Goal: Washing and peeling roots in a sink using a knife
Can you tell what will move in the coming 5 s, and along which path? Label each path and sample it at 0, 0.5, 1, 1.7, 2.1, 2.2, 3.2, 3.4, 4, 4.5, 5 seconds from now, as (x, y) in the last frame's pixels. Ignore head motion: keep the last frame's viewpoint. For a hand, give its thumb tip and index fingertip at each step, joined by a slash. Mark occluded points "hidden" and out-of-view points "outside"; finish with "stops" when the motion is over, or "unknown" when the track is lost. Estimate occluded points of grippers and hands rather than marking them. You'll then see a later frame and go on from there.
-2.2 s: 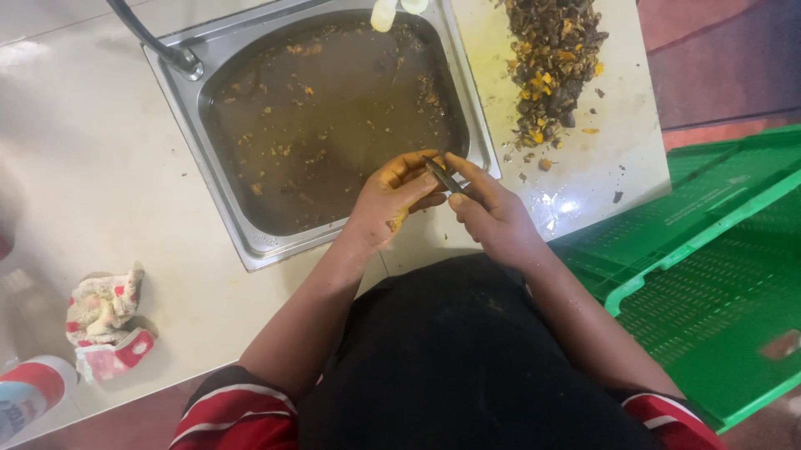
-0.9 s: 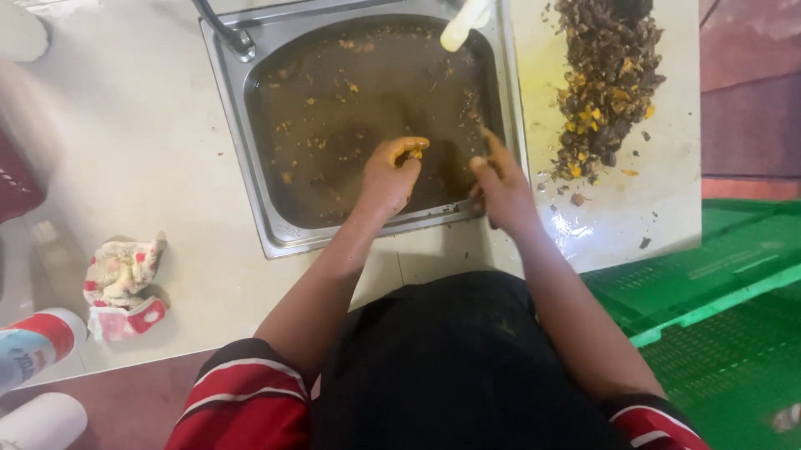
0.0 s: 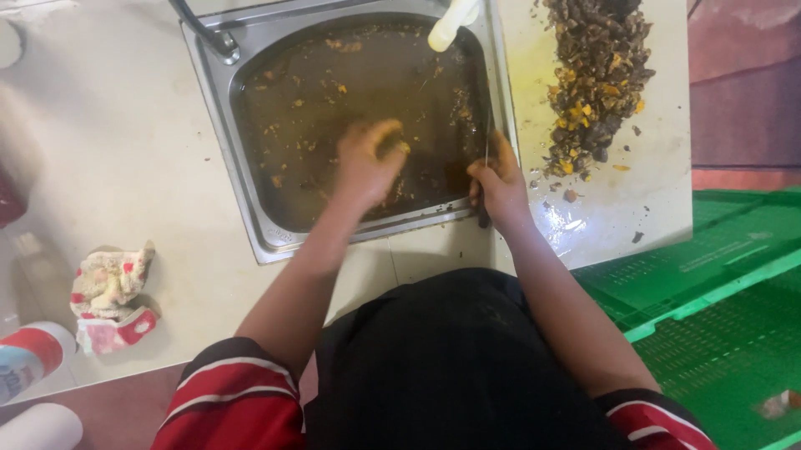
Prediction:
small dark knife: (486, 169) (538, 166) (541, 160) (538, 157) (542, 158) (540, 158) (540, 153) stops
dark clump of root peel: hidden hidden hidden hidden hidden hidden hidden (393, 151) (512, 67) (547, 52) (547, 52)
left hand: (401, 147)/(392, 129) (332, 127)/(325, 127) (437, 74)/(424, 100) (404, 119)/(407, 124) (421, 113)/(416, 122) (418, 117)/(398, 119) (395, 156)/(388, 148) (401, 142)/(389, 143) (532, 53)/(513, 63) (512, 18)/(512, 14) (417, 80)/(393, 76)
right hand: (478, 167)/(493, 134) (531, 170)/(528, 153) (529, 168)/(528, 151) (529, 164)/(521, 149) (531, 166)/(526, 149) (530, 165)/(524, 149) (530, 165)/(523, 147) stops

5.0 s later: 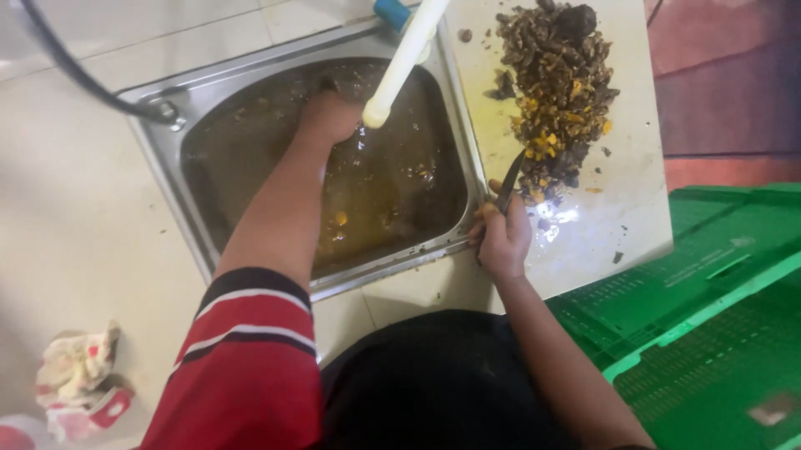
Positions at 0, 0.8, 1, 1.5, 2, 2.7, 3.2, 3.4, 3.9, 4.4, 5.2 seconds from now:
bunch of turmeric roots: hidden (386, 203) (373, 211) (356, 219) hidden hidden hidden hidden hidden hidden hidden
left hand: (376, 120)/(352, 115) (406, 154)/(399, 157) (396, 161)/(389, 167) (373, 179)/(365, 158) (362, 210)/(363, 202) (431, 148)/(424, 140) (414, 91)/(401, 111) (352, 84)/(340, 116) (487, 82)/(500, 52) (385, 94)/(379, 102) (388, 131)/(387, 126)

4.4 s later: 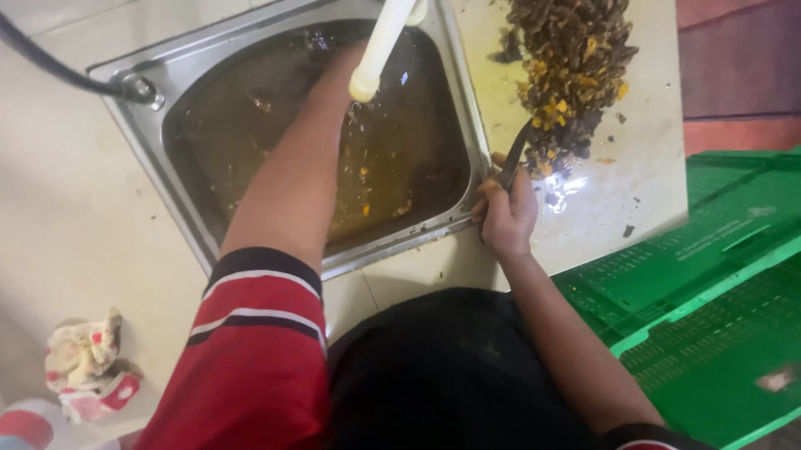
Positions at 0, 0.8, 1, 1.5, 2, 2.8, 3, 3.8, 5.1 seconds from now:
left hand: (379, 59)/(373, 68) (383, 100)/(382, 95) (389, 122)/(375, 122) (423, 206)/(414, 200) (386, 164)/(383, 182) (324, 202)/(270, 183) (306, 185)/(288, 185) (244, 76)/(258, 72) (364, 184)/(370, 185)

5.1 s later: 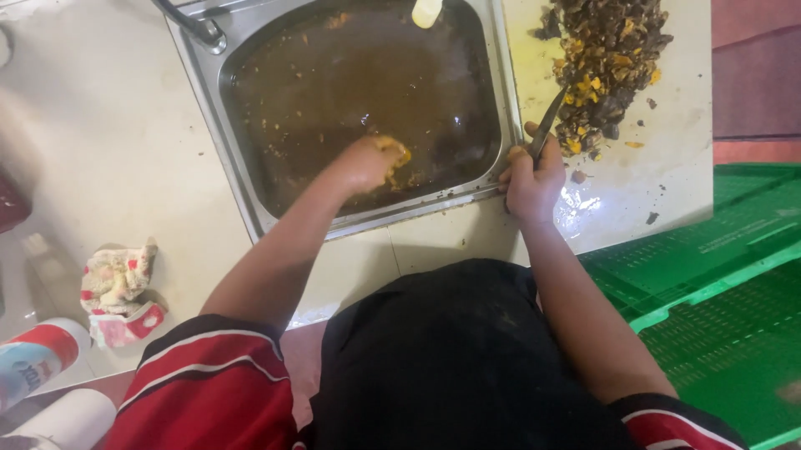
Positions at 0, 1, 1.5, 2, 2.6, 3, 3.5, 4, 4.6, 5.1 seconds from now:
small dark knife: (542, 131) (543, 132) (546, 132) (546, 130) (543, 129) (541, 131) (460, 126) (457, 112) (455, 97) hidden
left hand: (399, 149)/(404, 153) (458, 135)/(451, 159) outside unknown
right hand: (519, 149)/(524, 128) (520, 149)/(526, 127) (523, 149)/(529, 128) (523, 144)/(527, 127) (522, 150)/(526, 129) (518, 148)/(521, 128) (457, 153)/(466, 108) (455, 153)/(458, 118) (455, 125)/(467, 90) (464, 122)/(468, 123)

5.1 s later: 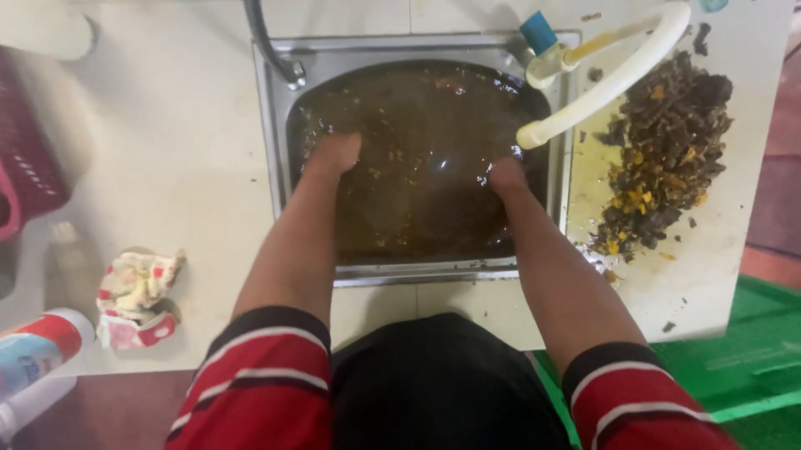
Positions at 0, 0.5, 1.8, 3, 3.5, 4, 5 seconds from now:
bunch of turmeric roots: hidden (405, 185) (433, 188) (426, 199) (422, 201) (419, 202) hidden
left hand: (364, 133)/(354, 144) (379, 139)/(371, 151) (397, 139)/(400, 135) (422, 144)/(416, 151) (440, 149)/(429, 153) (436, 156)/(425, 152) (390, 180)/(372, 179)
right hand: (496, 171)/(499, 172) (456, 168)/(461, 171) (475, 160)/(491, 167) (449, 175)/(443, 163) (433, 185)/(444, 166) (439, 196)/(443, 184) (430, 178)/(434, 175)

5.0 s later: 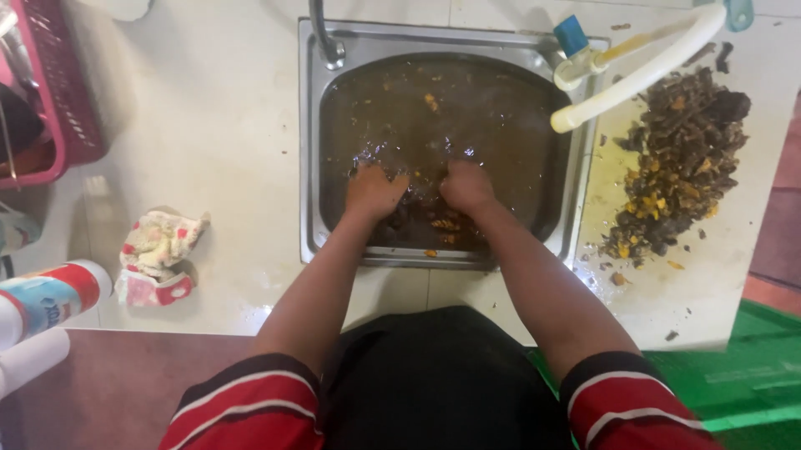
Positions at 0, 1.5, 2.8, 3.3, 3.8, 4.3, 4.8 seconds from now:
bunch of turmeric roots: hidden (423, 212) (423, 208) (434, 210) (444, 197) (418, 185) hidden
left hand: (408, 177)/(390, 175) (435, 185)/(425, 176) (421, 182)/(430, 188) (431, 186)/(441, 187) (441, 193)/(451, 175) (413, 169)/(419, 166) (395, 162)/(383, 153)
right hand: (445, 180)/(448, 178) (423, 211)/(438, 186) (471, 194)/(483, 189) (456, 204)/(466, 196) (532, 191)/(558, 165) (472, 199)/(469, 184) (507, 159)/(532, 138)

